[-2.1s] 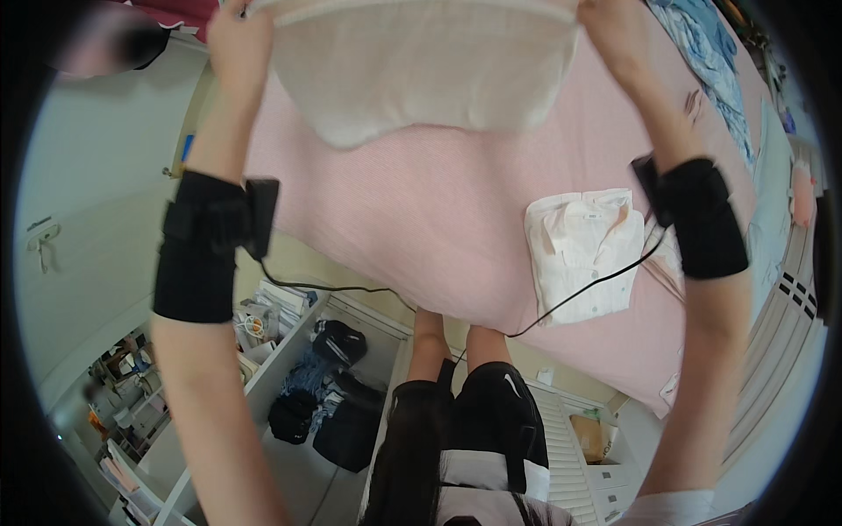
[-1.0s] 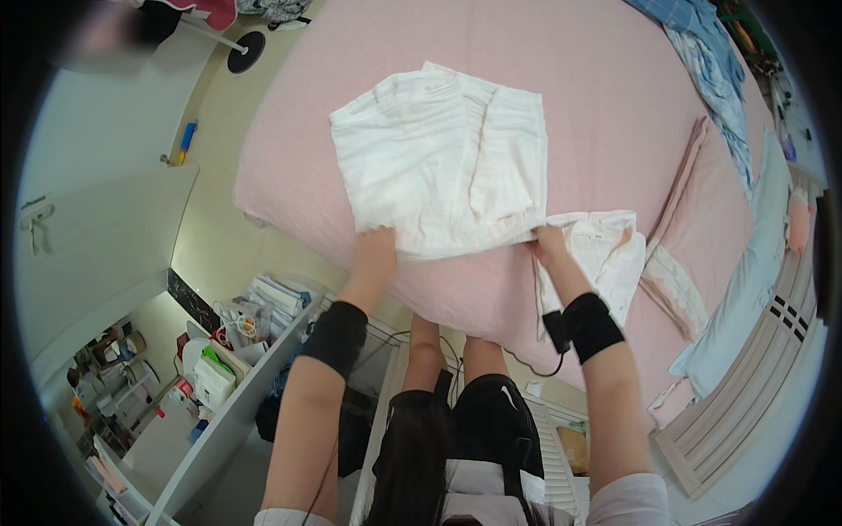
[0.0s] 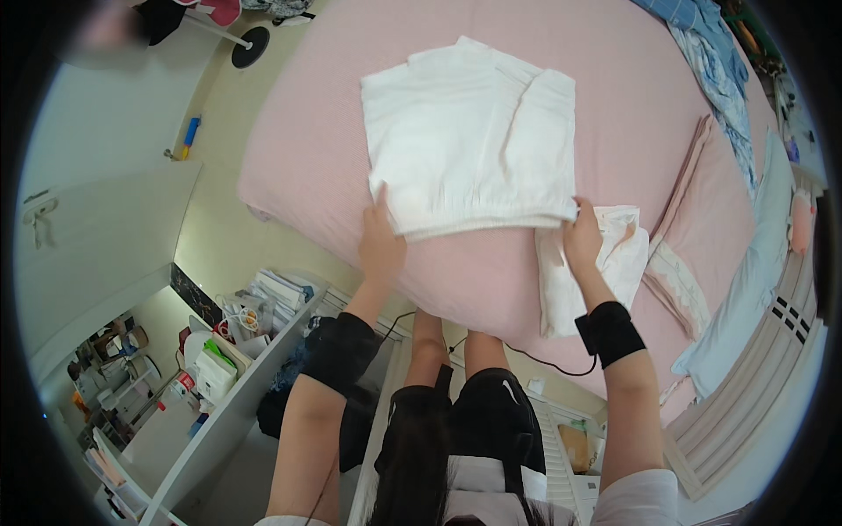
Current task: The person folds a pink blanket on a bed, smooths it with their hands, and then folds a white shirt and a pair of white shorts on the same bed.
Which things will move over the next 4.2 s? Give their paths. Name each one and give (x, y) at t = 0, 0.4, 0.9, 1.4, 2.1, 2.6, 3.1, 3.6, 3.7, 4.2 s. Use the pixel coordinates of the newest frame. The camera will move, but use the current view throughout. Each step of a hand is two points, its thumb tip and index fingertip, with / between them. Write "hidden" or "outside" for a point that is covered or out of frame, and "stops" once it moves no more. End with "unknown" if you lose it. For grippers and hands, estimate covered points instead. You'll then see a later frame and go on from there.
white shorts: (470, 142) (470, 162) (486, 166) hidden hidden hidden hidden hidden hidden hidden
left hand: (397, 220)/(383, 186) (418, 255)/(423, 242) (427, 233)/(420, 225) unknown
right hand: (574, 217)/(581, 198) (562, 244)/(564, 241) (578, 254)/(580, 243) unknown

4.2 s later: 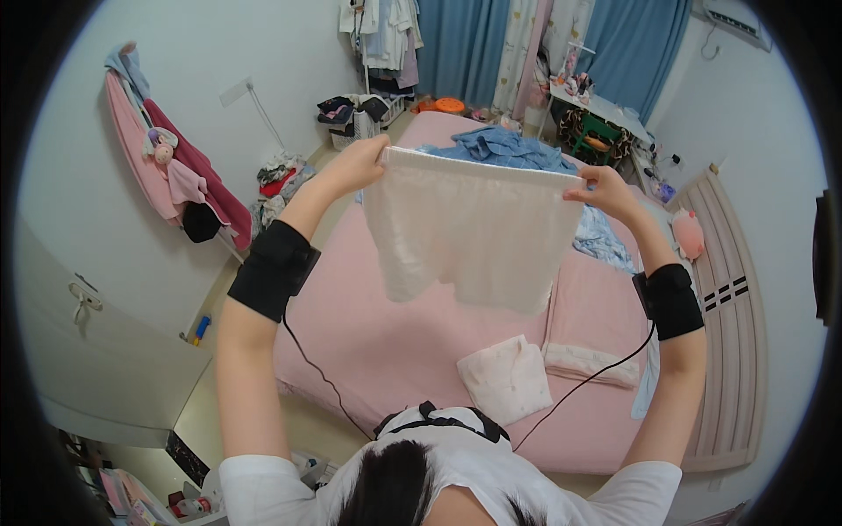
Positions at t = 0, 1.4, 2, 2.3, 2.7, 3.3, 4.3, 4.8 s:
white shorts: (467, 230) (466, 230) (448, 224) (469, 260) (468, 274) (506, 258) (473, 303) (493, 254)
left hand: (377, 165)/(382, 154) (382, 193)/(378, 181) (372, 147)/(374, 131) (390, 207)/(398, 198) (398, 208)/(403, 209) (475, 200)/(471, 202) (431, 236)/(423, 247) (484, 246)/(477, 243)
right hand: (567, 198)/(581, 191) (560, 197)/(558, 179) (567, 168)/(571, 155) (573, 212)/(568, 202) (585, 226)/(575, 228) (557, 212)/(552, 210) (521, 252)/(522, 256) (485, 281)/(488, 248)

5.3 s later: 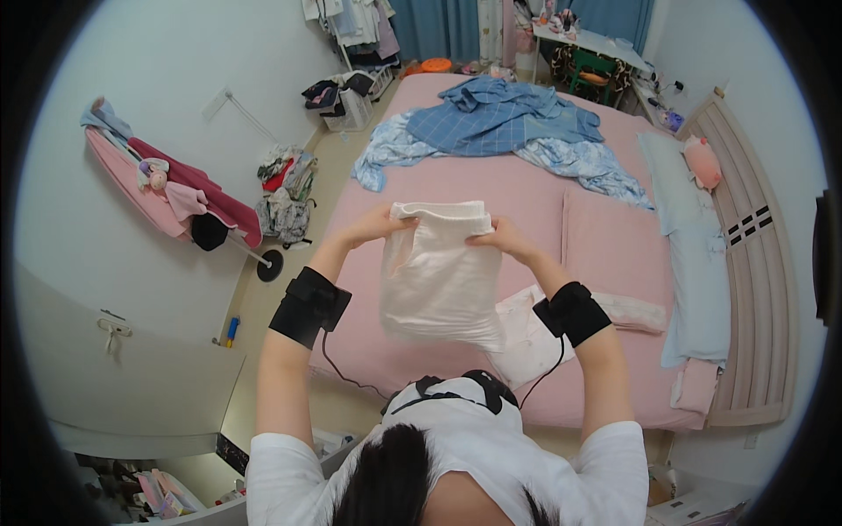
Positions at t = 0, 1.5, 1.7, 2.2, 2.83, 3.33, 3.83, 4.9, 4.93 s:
white shorts: (442, 276) (454, 329) (457, 337) (454, 334) (449, 311) (451, 323) (447, 315) (445, 350) (443, 351)
left hand: (419, 222)/(421, 217) (450, 348)/(450, 334) (449, 341)/(446, 324) (426, 312)/(413, 302) (419, 282)/(415, 286) (467, 319)/(471, 301) (465, 328)/(468, 309) (408, 353)/(406, 347) (406, 356)/(405, 349)
right hand: (468, 243)/(466, 227) (459, 341)/(454, 327) (474, 328)/(476, 312) (487, 303)/(502, 297) (487, 270)/(489, 277) (488, 273)/(493, 280) (472, 279)/(474, 273) (478, 361)/(474, 349) (478, 361)/(474, 348)

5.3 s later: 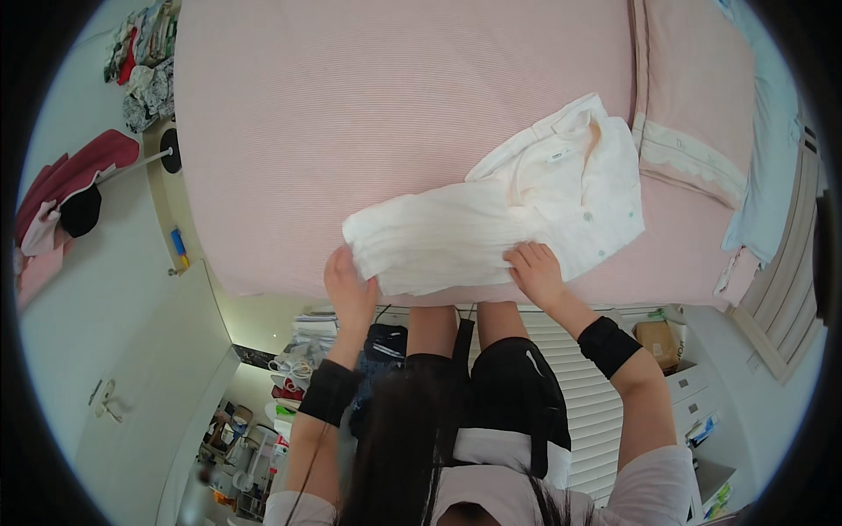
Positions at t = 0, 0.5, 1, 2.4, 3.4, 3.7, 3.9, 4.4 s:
white shorts: (437, 239) (437, 242) (454, 245) (453, 235) (439, 237) stops
left hand: (367, 271)/(355, 247) (384, 287)/(395, 276) (449, 249)/(458, 230) (458, 188)/(443, 176) (467, 243)/(458, 211) (477, 247)/(460, 205) (481, 257)/(456, 208) (481, 264)/(471, 249)
right hand: (514, 268)/(509, 255) (514, 275)/(507, 268) (513, 267)/(509, 259) (424, 248)/(420, 246) (500, 251)/(511, 232) (489, 219)/(510, 207) (488, 218)/(510, 213) (487, 236)/(495, 221)

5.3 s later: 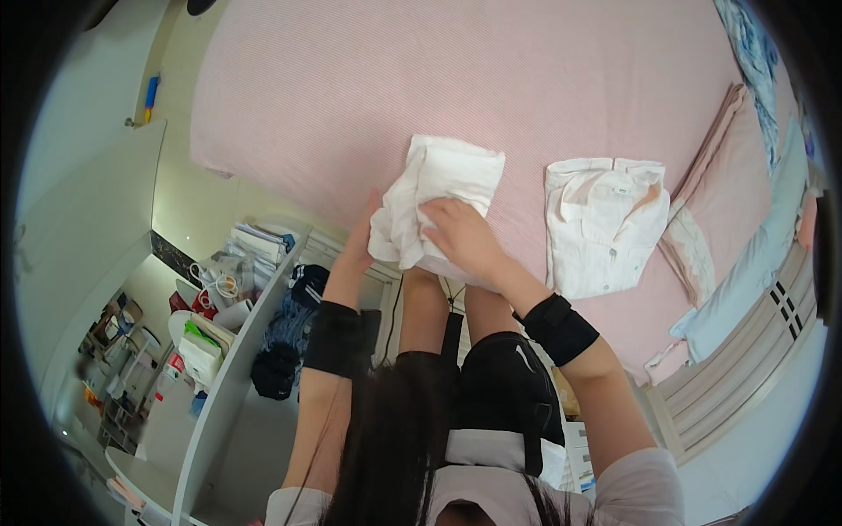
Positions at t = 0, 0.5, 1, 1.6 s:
white shorts: (437, 195) (448, 197) (444, 196) (416, 217)
left hand: (383, 193)/(406, 193) (471, 155)/(454, 140) (465, 149)/(452, 141) (441, 195)/(428, 178)
right hand: (427, 233)/(428, 210) (414, 252)/(405, 224) (407, 270)/(403, 236) (433, 235)/(443, 220)

